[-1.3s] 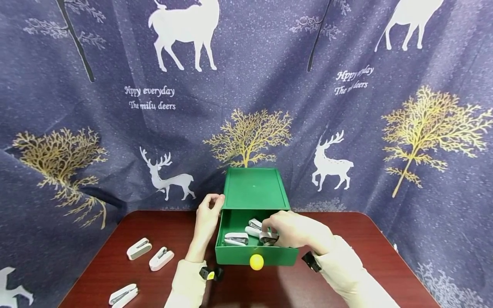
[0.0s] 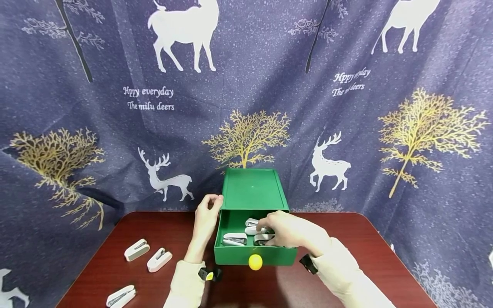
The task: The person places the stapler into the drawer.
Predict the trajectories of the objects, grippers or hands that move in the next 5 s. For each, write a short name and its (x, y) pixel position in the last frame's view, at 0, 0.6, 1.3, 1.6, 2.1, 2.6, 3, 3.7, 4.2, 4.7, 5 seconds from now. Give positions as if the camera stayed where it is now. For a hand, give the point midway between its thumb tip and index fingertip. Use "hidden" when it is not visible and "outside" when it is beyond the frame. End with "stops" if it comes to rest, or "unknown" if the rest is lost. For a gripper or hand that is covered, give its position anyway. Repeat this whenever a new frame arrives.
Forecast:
gray and white stapler: (263, 239) (265, 239) (265, 239) (265, 239) (265, 239) (265, 239) (265, 239) (266, 233) (265, 227) (266, 223) (265, 217)
green drawer with yellow knob: (255, 250) (255, 250) (255, 250) (255, 250) (254, 249) (255, 249) (254, 248) (254, 242) (253, 235) (254, 230) (254, 226)
right hand: (262, 242) (263, 231) (264, 245) (261, 254) (254, 266) (254, 266) (253, 265) (253, 257) (253, 249) (253, 243) (252, 237)

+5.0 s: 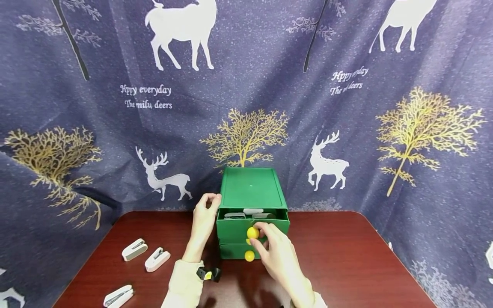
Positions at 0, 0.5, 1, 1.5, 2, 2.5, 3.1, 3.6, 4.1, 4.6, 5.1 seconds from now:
right hand: (251, 236) (250, 231) (250, 226) (250, 224) (250, 224) (270, 202) (281, 185) (279, 188) stops

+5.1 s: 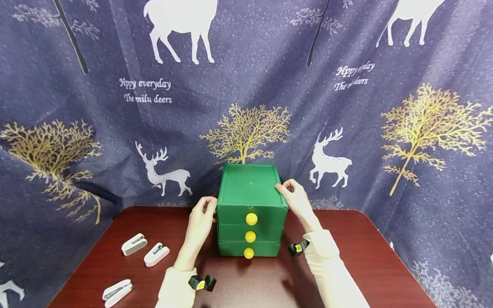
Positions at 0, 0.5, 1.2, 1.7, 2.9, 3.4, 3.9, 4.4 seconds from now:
green drawer with yellow knob: (250, 233) (250, 233) (250, 233) (251, 233) (251, 234) (251, 239) (251, 242) (250, 247)
left hand: (214, 201) (216, 219) (238, 236) (249, 239) (253, 240) (254, 247) (253, 257) (252, 264)

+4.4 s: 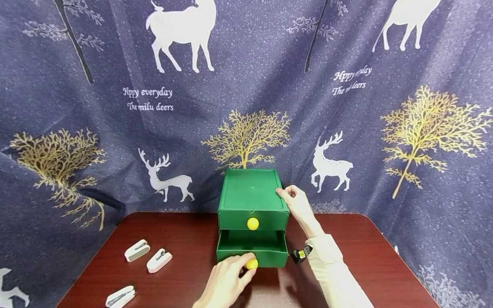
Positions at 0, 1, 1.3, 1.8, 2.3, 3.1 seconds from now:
green drawer with yellow knob: (252, 252) (252, 258) stops
left hand: (254, 269) (255, 282) (255, 286) (256, 290) (245, 289) (190, 290)

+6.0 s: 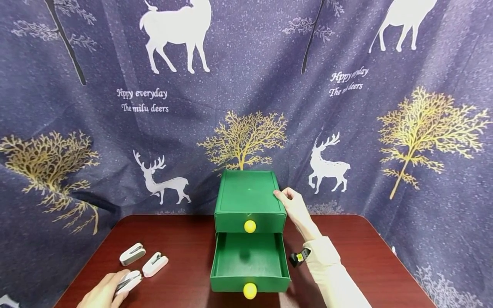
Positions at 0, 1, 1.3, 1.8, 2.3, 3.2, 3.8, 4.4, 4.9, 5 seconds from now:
white stapler: hidden (174, 256) (197, 250) (223, 244) (241, 248) (269, 250) (272, 247) (275, 252) stops

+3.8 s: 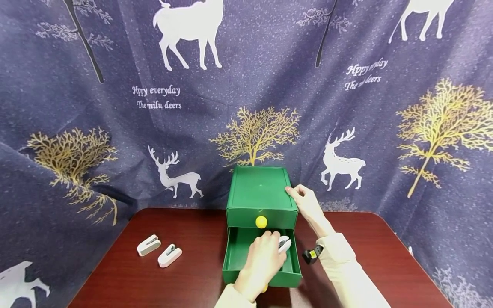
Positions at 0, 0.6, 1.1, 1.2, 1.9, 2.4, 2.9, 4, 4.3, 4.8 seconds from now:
white stapler: (283, 245) (286, 249) (288, 251) (288, 251) (280, 258) stops
left hand: (280, 248) (281, 250) (281, 255) (281, 256) (287, 255) (272, 248) (232, 240) (175, 246) (171, 250) (171, 256)

